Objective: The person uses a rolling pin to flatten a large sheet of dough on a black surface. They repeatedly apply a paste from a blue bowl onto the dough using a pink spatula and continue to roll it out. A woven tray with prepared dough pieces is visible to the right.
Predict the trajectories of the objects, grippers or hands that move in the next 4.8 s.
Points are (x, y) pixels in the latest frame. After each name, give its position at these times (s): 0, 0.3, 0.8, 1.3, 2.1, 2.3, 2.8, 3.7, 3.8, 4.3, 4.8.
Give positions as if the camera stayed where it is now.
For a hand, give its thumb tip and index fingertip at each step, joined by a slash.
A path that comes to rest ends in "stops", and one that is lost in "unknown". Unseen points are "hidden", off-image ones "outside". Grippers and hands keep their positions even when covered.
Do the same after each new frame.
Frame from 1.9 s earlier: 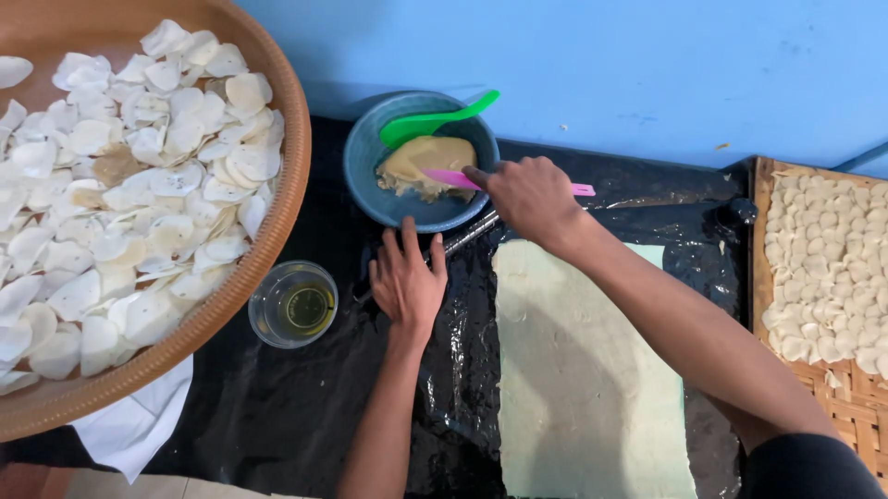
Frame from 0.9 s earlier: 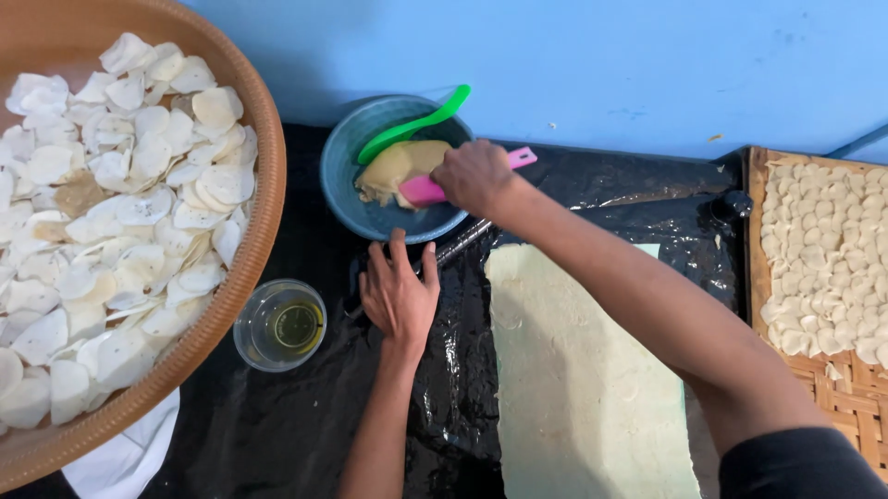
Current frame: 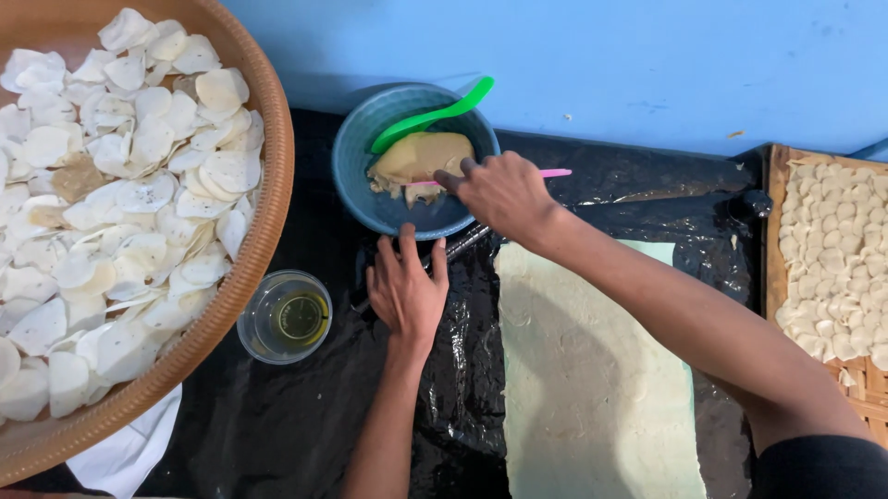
pink spatula: (483, 179) (466, 181) (464, 198) (508, 189) (689, 334) (707, 328) (759, 310) (773, 316) stops
black rolling pin: (451, 248) (451, 248) (451, 248) (451, 248) (451, 248) (451, 248) (454, 257) (566, 277) (579, 286) (568, 274) (560, 308)
small dough piece: hidden hidden (408, 222) (442, 185) (665, 296) (693, 294) (696, 285) stops
left hand: (440, 241)/(407, 226) (440, 240)/(407, 224) (446, 244)/(407, 223) (451, 242)/(374, 220) (442, 246)/(377, 222) (443, 249)/(379, 225) (458, 277)/(425, 256) (563, 301)/(573, 262) (578, 306)/(591, 271) (550, 278)/(598, 259) (553, 329)/(578, 307)
right hand: (472, 187)/(438, 167) (448, 188)/(442, 185) (454, 203)/(447, 195) (508, 184)/(493, 195) (694, 335)/(681, 321) (707, 333)/(698, 304) (760, 354)/(768, 301) (695, 356)/(692, 341) (711, 341)/(708, 326) (650, 290)/(668, 250) (648, 348)/(656, 303)

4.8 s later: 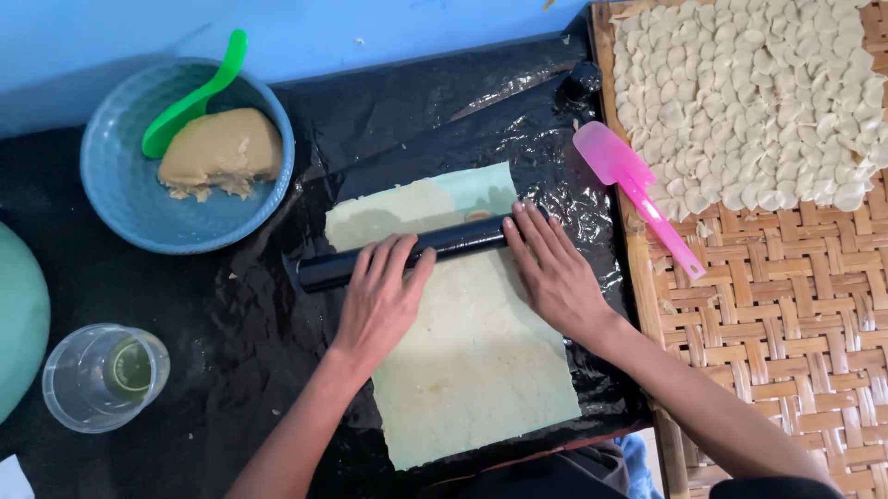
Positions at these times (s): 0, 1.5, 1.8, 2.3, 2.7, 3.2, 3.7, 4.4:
black rolling pin: (423, 248) (430, 256) (426, 231) (430, 238) (423, 212) (420, 171) (434, 142) (362, 162)
left hand: (412, 277)/(426, 247) (465, 269)/(436, 220) (454, 199)/(427, 153) (462, 218)/(428, 165) (443, 159)/(412, 111) (421, 127)/(409, 97) (414, 147)/(410, 119) (349, 185)/(334, 156)
right hand: (521, 262)/(511, 215) (503, 263)/(509, 210) (480, 194)/(491, 142) (487, 210)/(498, 152) (479, 194)/(489, 140) (468, 95)/(486, 52) (526, 75)/(517, 62) (632, 183)/(648, 172)

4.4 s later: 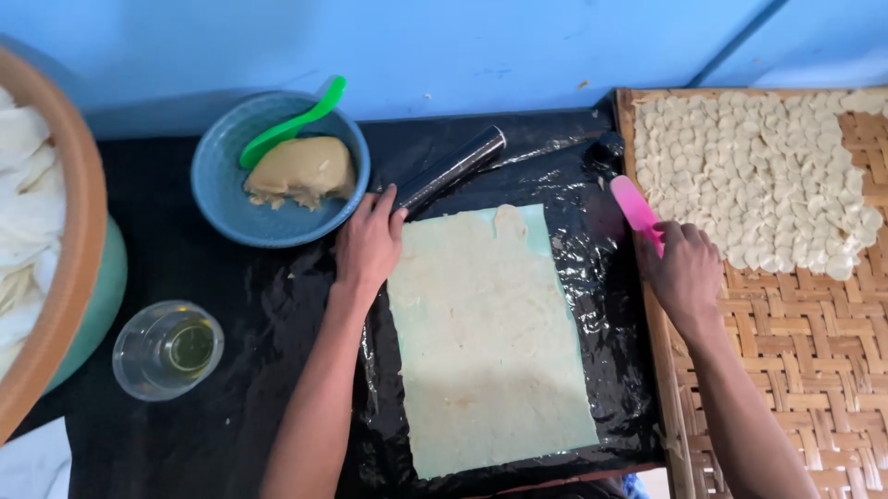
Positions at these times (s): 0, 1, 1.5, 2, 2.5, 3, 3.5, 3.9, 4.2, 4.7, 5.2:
pink spatula: (653, 234) (346, 180) (351, 178) (343, 202) (341, 195) (567, 226) (608, 281) (607, 273) (544, 265) (543, 278) (667, 231)
black rolling pin: (419, 194) (421, 191) (422, 190) (423, 197) (423, 197) (423, 197) (423, 197) (423, 197) (423, 197) (424, 204) (476, 226)
small dough piece: hidden hidden hidden hidden (263, 222) (494, 203) (533, 260) stops
left hand: (403, 213)/(394, 188) (402, 211)/(396, 211) (416, 213)/(404, 218) (419, 214)/(375, 186) (422, 214)/(372, 186) (416, 216)/(349, 174) (414, 216)/(348, 171) (415, 220)/(348, 171) (418, 229)/(372, 182) (415, 230)/(387, 204) (450, 259)/(441, 218)
right hand: (644, 237)/(658, 230) (339, 189)/(320, 178) (339, 188)/(341, 189) (330, 207)/(327, 201) (327, 199)/(351, 206) (565, 217)/(560, 217) (600, 282)/(599, 265) (582, 286)/(602, 267) (529, 273)/(546, 267) (547, 288)/(534, 267) (665, 252)/(704, 206)

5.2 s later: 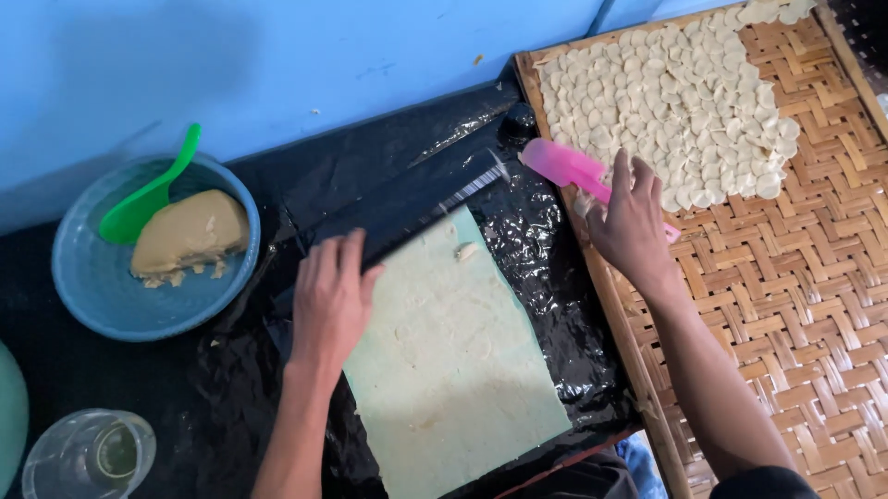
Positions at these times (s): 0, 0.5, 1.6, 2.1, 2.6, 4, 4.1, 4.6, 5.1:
black rolling pin: (395, 230) (417, 274) (420, 273) (411, 270) (411, 279) (407, 285) (407, 287) (397, 236) (401, 257)
left hand: (380, 269)/(357, 230) (408, 301)/(406, 258) (425, 291)/(420, 253) (434, 252)/(386, 218) (441, 275)/(394, 236) (440, 306)/(421, 263) (445, 314)/(426, 273) (430, 210)/(391, 180) (441, 262)/(409, 217)
right hand: (596, 206)/(622, 152) (475, 242)/(475, 202) (484, 236)/(486, 193) (467, 221)/(472, 180) (468, 248)/(477, 199) (463, 277)/(473, 222) (461, 276)/(473, 221) (445, 199)/(450, 161) (457, 239)/(462, 192)

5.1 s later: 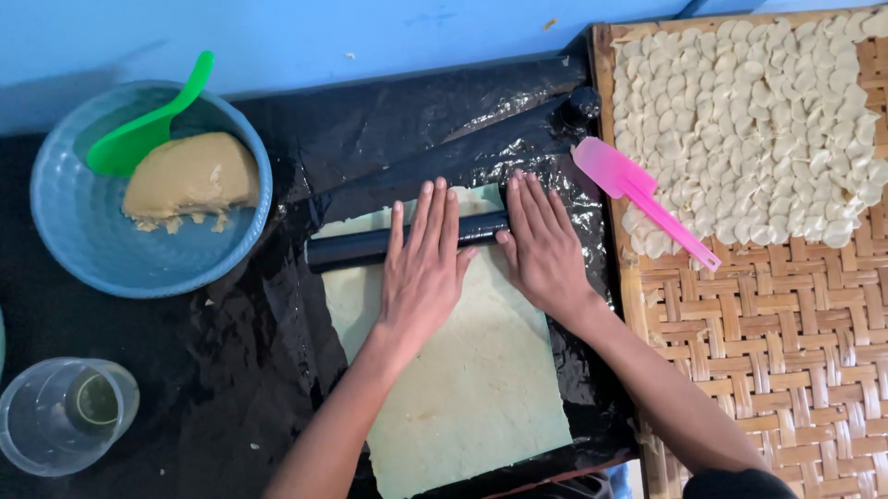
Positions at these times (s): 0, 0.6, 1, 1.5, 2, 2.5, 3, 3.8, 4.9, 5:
black rolling pin: (433, 237) (423, 180) (430, 163) (419, 158) (412, 158) (412, 152) (414, 156) (421, 161) (436, 238) (432, 225)
left hand: (475, 250)/(449, 193) (448, 172)/(425, 127) (397, 168)/(389, 138) (385, 157)/(377, 147) (383, 156)/(379, 151) (381, 152)/(375, 146) (383, 152)/(376, 148) (392, 164)/(381, 145) (451, 236)/(413, 187) (446, 210)/(404, 166)
right hand: (499, 229)/(516, 176) (482, 105)/(502, 64) (594, 159)/(607, 130) (480, 189)/(485, 173) (459, 191)/(462, 181) (476, 161)/(476, 157) (479, 189)/(480, 178) (456, 242)/(461, 231) (481, 217)/(486, 163) (473, 192)/(477, 141)

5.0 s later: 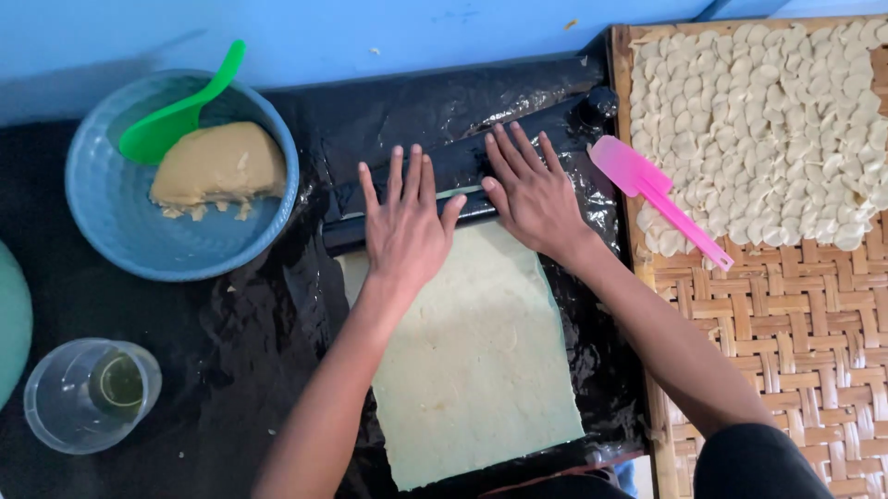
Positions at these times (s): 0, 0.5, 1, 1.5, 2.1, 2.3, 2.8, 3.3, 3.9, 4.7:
pink spatula: (658, 198) (658, 198) (658, 198) (666, 206) (688, 183) (464, 182) (316, 166) (302, 169) (320, 173) (381, 166)
black rolling pin: (447, 213) (446, 211) (444, 173) (429, 156) (440, 155) (441, 151) (447, 144) (445, 145) (448, 154) (461, 140)
small dough piece: hidden hidden hidden hidden hidden hidden hidden hidden (247, 214) (249, 158)
left hand: (461, 198)/(422, 157) (469, 199)/(423, 153) (470, 196)/(459, 156) (403, 150)/(397, 141) (407, 147)/(401, 143) (401, 153)/(395, 144) (403, 151)/(395, 143) (415, 142)/(397, 129) (415, 147)/(397, 110) (411, 151)/(409, 136)
right hand: (487, 183)/(491, 134) (487, 182)/(498, 129) (498, 113)/(516, 71) (677, 224)/(682, 209) (689, 205)/(696, 195) (487, 205)/(469, 184) (297, 190)/(251, 170) (280, 184)/(257, 169) (302, 177)/(295, 172) (370, 172)/(368, 179)

